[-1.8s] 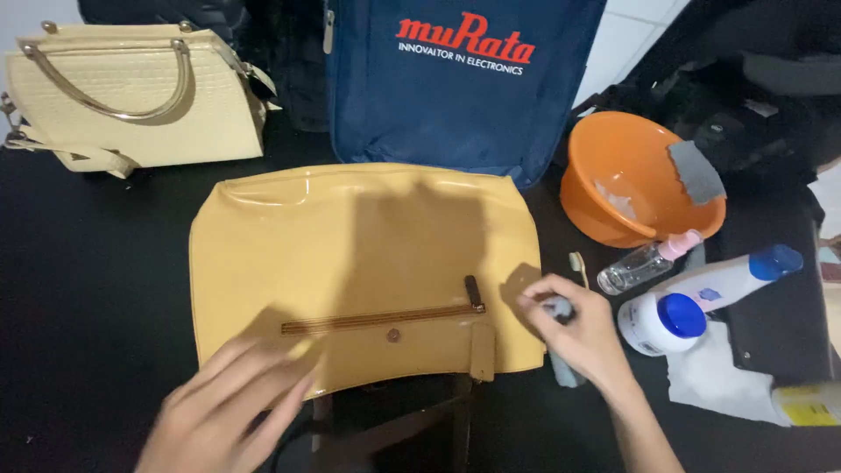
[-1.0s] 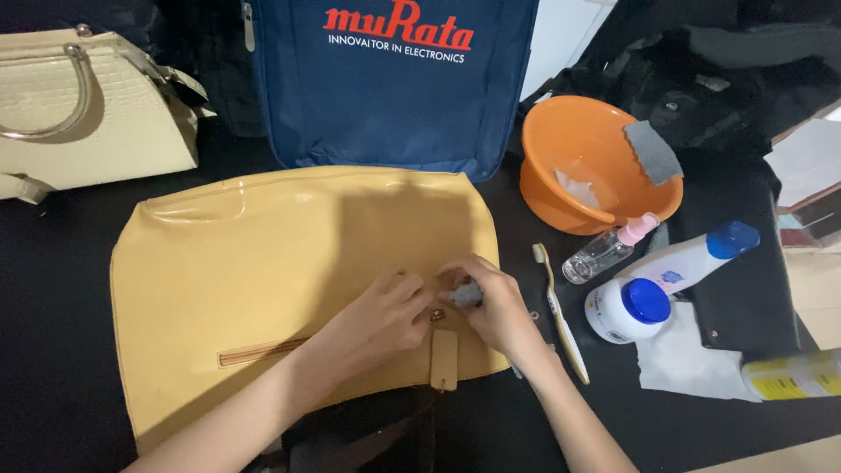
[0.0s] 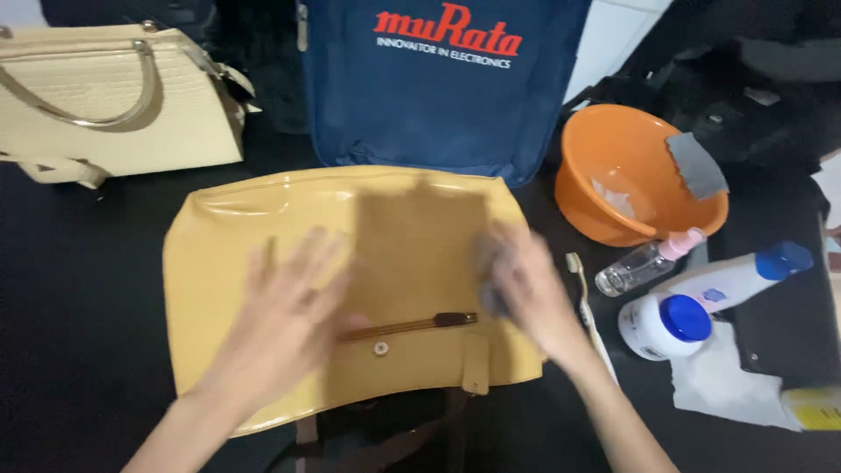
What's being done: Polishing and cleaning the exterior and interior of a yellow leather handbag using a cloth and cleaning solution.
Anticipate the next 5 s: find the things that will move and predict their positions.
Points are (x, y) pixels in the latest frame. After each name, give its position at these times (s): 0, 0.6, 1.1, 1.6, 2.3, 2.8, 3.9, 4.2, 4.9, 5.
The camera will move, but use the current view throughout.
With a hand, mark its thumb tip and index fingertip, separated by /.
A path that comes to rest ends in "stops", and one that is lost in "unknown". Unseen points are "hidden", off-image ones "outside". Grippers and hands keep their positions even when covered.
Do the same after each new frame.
yellow leather handbag: (352, 286) (352, 286) (347, 282) (348, 268) (348, 267) (355, 277) stops
small blue-grey cloth: (491, 276) (228, 325) (161, 353) (185, 280) (193, 336) (207, 228) (218, 311) (241, 285) (322, 192) (298, 161)
left hand: (359, 321)/(348, 267) (171, 400)/(163, 366) (231, 433)/(157, 365) (195, 399)/(159, 357) (216, 394)/(158, 417) (220, 392)/(187, 365) (228, 396)/(183, 360) (229, 394)/(185, 363) (231, 391)/(181, 359) (231, 389)/(178, 360)
right hand: (501, 267)/(500, 227) (264, 336)/(238, 324) (182, 359)/(164, 364) (226, 296)/(193, 282) (214, 352)/(231, 356) (241, 234)/(202, 227) (257, 324)/(224, 310) (278, 299)/(249, 277) (349, 196)/(322, 189) (323, 180)/(299, 162)

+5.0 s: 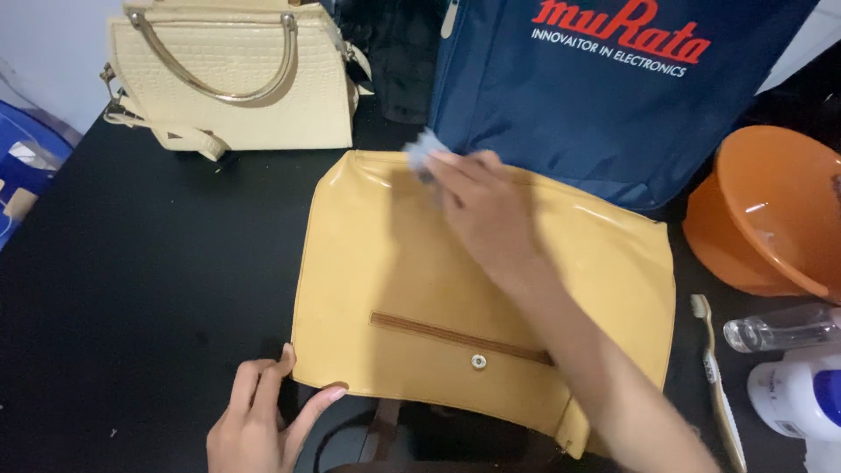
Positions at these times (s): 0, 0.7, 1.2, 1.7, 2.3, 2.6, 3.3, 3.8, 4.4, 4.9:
small blue-grey cloth: (426, 158) (473, 188) (354, 338) (363, 291) (347, 185) (448, 209) (383, 303) (446, 182) (437, 157) (521, 225)
left hand: (338, 389)/(291, 350) (340, 388)/(293, 353) (337, 386)/(295, 330) (341, 384)/(296, 332) (334, 386)/(295, 333) (338, 385)/(298, 333) (343, 386)/(299, 334) (339, 382)/(299, 335) (323, 384)/(318, 350) (342, 386)/(305, 334)
right hand: (447, 181)/(427, 159) (503, 204)/(495, 215) (390, 349)/(365, 368) (393, 311)/(364, 301) (380, 218)/(338, 173) (472, 228)/(442, 193) (409, 326)/(381, 300) (473, 203)/(443, 167) (462, 186)/(430, 153) (529, 253)/(503, 221)

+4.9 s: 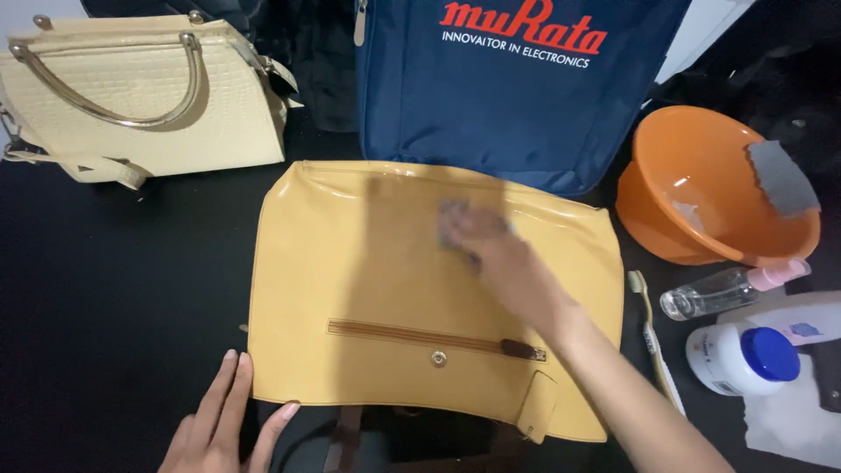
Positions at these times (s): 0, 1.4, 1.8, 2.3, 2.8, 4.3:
yellow leather handbag: (436, 292) (437, 290) (438, 288) (431, 288) (437, 290) (412, 286)
small blue-grey cloth: (455, 226) (342, 360) (394, 389) (466, 383) (283, 320) (601, 210)
left hand: (289, 409)/(241, 361) (292, 403)/(246, 361) (291, 405)/(243, 361) (291, 409)/(243, 363) (289, 404)/(240, 364) (273, 409)/(263, 379)
right hand: (465, 252)/(437, 224) (353, 396)/(327, 379) (480, 406)/(374, 416) (498, 413)/(448, 396) (301, 344)/(268, 321) (613, 261)/(619, 200)

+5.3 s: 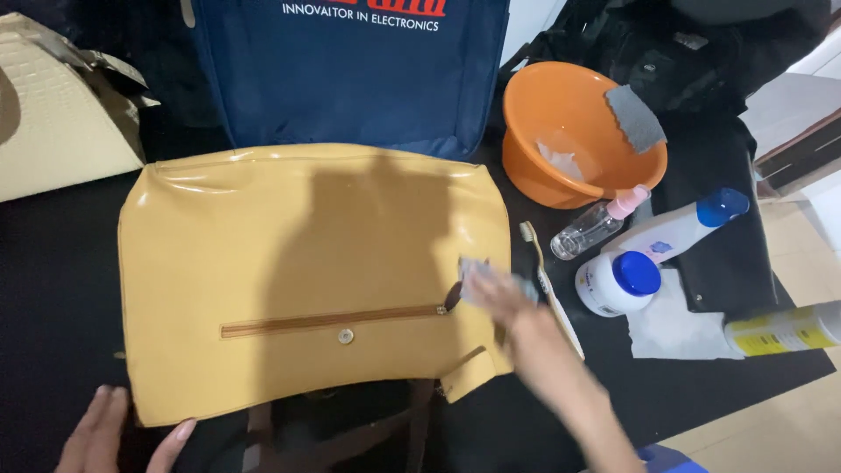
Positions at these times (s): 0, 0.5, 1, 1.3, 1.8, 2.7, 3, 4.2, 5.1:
small blue-grey cloth: (478, 280) (470, 339) (471, 321) (475, 318) (479, 318) (484, 332) (489, 344) hidden (523, 320)
left hand: (185, 422)/(124, 388) (458, 449)/(461, 366) (447, 382)/(464, 360) (442, 372)/(460, 359) (441, 378)/(462, 360) (434, 382)/(462, 358) (433, 383)/(462, 361) (431, 382)/(463, 360) (425, 384)/(462, 363)
right hand: (527, 331)/(461, 280) (483, 357)/(470, 347) (482, 331)/(471, 329) (493, 332)/(473, 329) (491, 331)/(478, 333) (492, 343)/(480, 338) (496, 355)/(487, 356) (502, 323)/(500, 322) (502, 298)/(504, 299)

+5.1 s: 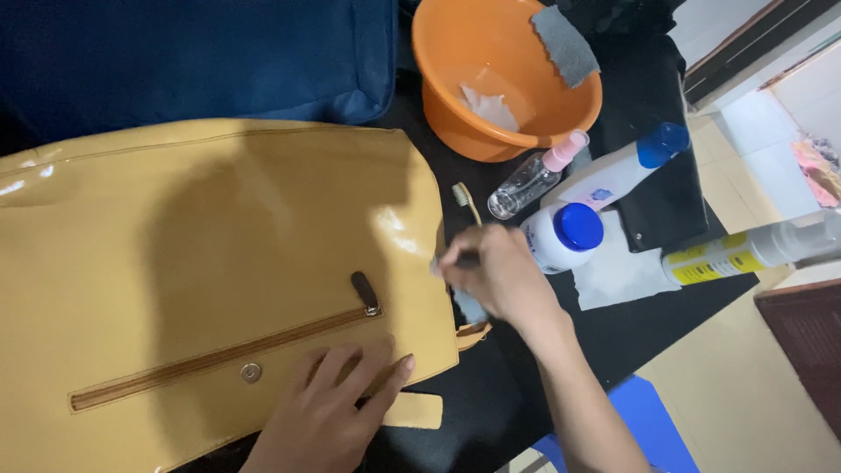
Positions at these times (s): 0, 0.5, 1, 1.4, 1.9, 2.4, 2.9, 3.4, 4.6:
yellow leather handbag: (208, 286) (204, 289) (206, 287) (208, 285) (204, 283) (203, 285) (194, 282) (173, 292) (161, 299)
small blue-grey cloth: (465, 297) (467, 304) (483, 334) (467, 322) (427, 166) (397, 242) (385, 318) (371, 144) (254, 170)
left hand: (362, 396)/(402, 364) (362, 394)/(403, 363) (365, 395)/(402, 364) (368, 391)/(403, 363) (365, 394)/(402, 360) (365, 382)/(398, 357) (362, 380)/(393, 350) (370, 384)/(396, 353) (375, 387)/(381, 371)
right hand: (440, 276)/(442, 277) (443, 272)/(445, 279) (442, 306)/(447, 307) (445, 303)/(449, 307) (437, 187)/(426, 187) (433, 260)/(398, 260) (418, 302)/(400, 325) (403, 169)/(381, 161) (291, 212)/(244, 167)

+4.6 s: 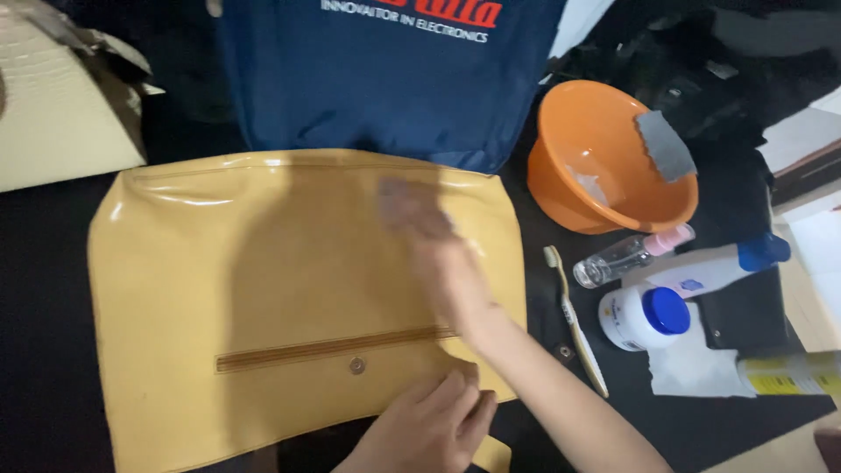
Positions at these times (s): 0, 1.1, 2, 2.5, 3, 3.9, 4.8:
small blue-grey cloth: (397, 202) (495, 200) (492, 399) (299, 420) (463, 398) (491, 224) (501, 221)
left hand: (472, 413)/(478, 400) (481, 447)/(485, 440) outside/(497, 461) unknown
right hand: (415, 242)/(391, 199) (495, 223)/(478, 182) (536, 421)/(478, 392) (336, 412)/(263, 425) (501, 405)/(434, 405) (505, 250)/(490, 211) (507, 226)/(509, 202)

